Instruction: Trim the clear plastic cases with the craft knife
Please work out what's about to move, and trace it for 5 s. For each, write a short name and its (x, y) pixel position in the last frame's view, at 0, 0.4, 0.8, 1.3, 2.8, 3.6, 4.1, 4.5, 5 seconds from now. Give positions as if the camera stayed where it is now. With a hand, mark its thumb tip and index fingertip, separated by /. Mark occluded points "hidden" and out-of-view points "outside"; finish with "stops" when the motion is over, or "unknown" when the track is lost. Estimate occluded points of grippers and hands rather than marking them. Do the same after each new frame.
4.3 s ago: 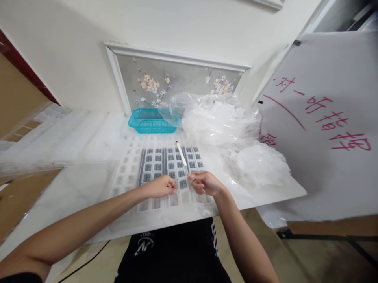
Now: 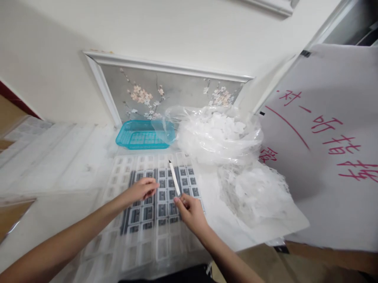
left hand: (159, 184)/(154, 190) (168, 199)/(164, 202) (167, 200)/(166, 201) (168, 201)/(162, 204) (167, 186)/(165, 187) (159, 154)/(153, 161) (167, 181)/(165, 180) (166, 173)/(164, 177) (166, 168)/(163, 172)
right hand: (175, 199)/(179, 209) (169, 200)/(170, 202) (178, 186)/(181, 191) (162, 209)/(171, 220) (185, 168)/(184, 174) (169, 177)/(171, 181) (169, 180)/(172, 181) (180, 160)/(186, 167) (171, 164)/(175, 170)

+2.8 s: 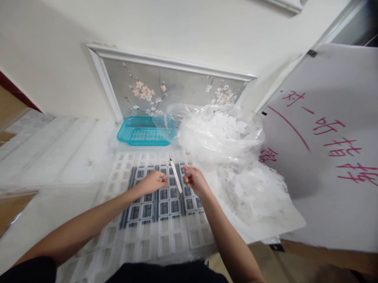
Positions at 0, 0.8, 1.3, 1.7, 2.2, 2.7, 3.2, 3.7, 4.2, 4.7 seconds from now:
left hand: (168, 182)/(165, 184) (161, 151)/(154, 157) (167, 177)/(166, 177) (166, 170)/(165, 174) (167, 165)/(164, 169) (163, 151)/(159, 156) (168, 169)/(164, 173) (169, 161)/(161, 167) (168, 158)/(165, 161) (170, 153)/(167, 156)
right hand: (186, 166)/(185, 171) (169, 174)/(171, 178) (170, 177)/(172, 178) (182, 157)/(187, 165) (172, 161)/(176, 167) (169, 168)/(171, 171) (175, 159)/(181, 163) (188, 146)/(188, 156) unknown

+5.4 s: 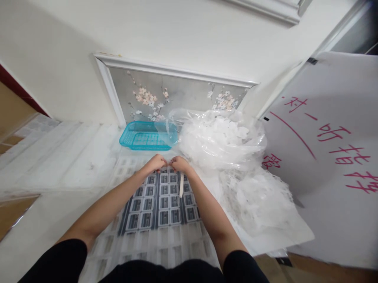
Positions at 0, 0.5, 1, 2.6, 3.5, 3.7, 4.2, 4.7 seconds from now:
left hand: (168, 165)/(167, 166) (168, 164)/(165, 163) (173, 176)/(171, 175) (165, 169)/(164, 168) (169, 157)/(169, 159) (169, 158)/(168, 160) (167, 162)/(167, 161) unknown
right hand: (171, 164)/(171, 168) (170, 164)/(171, 167) (172, 164)/(175, 168) (170, 170)/(173, 181) (177, 162)/(177, 168) (175, 158)/(175, 163) (173, 158)/(175, 158) (173, 162)/(171, 163)

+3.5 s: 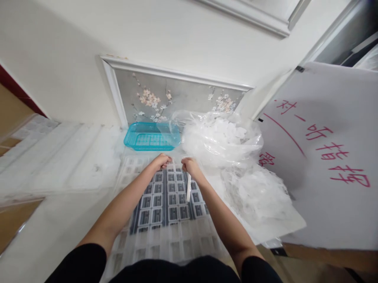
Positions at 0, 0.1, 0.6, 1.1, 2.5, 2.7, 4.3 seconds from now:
clear plastic sheet of molded cases: (162, 209) (161, 208) (162, 209) (162, 208) (172, 202) (172, 202) (155, 206)
right hand: (182, 161)/(183, 167) (180, 157)/(179, 162) (177, 157)/(179, 157) (178, 161)/(176, 162) (277, 165)/(283, 168) (285, 161)/(280, 161) (188, 179)/(188, 179)

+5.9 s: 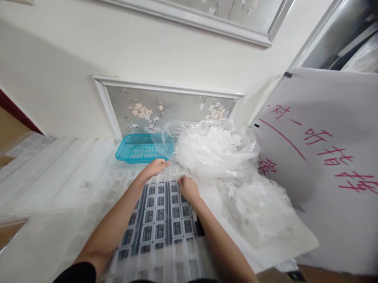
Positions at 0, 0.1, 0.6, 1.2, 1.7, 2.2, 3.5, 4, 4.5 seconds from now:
left hand: (171, 163)/(165, 169) (176, 176)/(171, 177) (176, 183)/(172, 184) (177, 186)/(178, 186) (179, 186)/(180, 186) (181, 187)/(179, 187) (171, 191)/(174, 191) (179, 202)/(179, 200) (182, 203)/(181, 200)
right hand: (181, 181)/(181, 181) (182, 180)/(182, 182) (182, 182)/(181, 186) (180, 186)/(181, 189) (199, 172)/(204, 180) (184, 189)/(184, 197) (183, 197)/(184, 194) (184, 199)/(187, 196) (202, 193)/(207, 189)

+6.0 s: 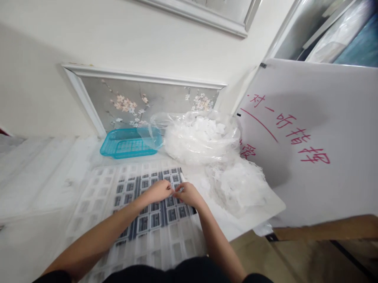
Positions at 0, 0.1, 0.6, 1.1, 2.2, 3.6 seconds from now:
left hand: (171, 191)/(169, 194) (172, 191)/(172, 193) (173, 191)/(173, 195) (175, 192)/(171, 195) (174, 193)/(172, 197) (172, 202)/(167, 209)
right hand: (175, 195)/(176, 193) (174, 194)/(176, 193) (176, 196)/(177, 197) (199, 176)/(200, 182) (177, 204)/(179, 207) (176, 209)/(177, 210)

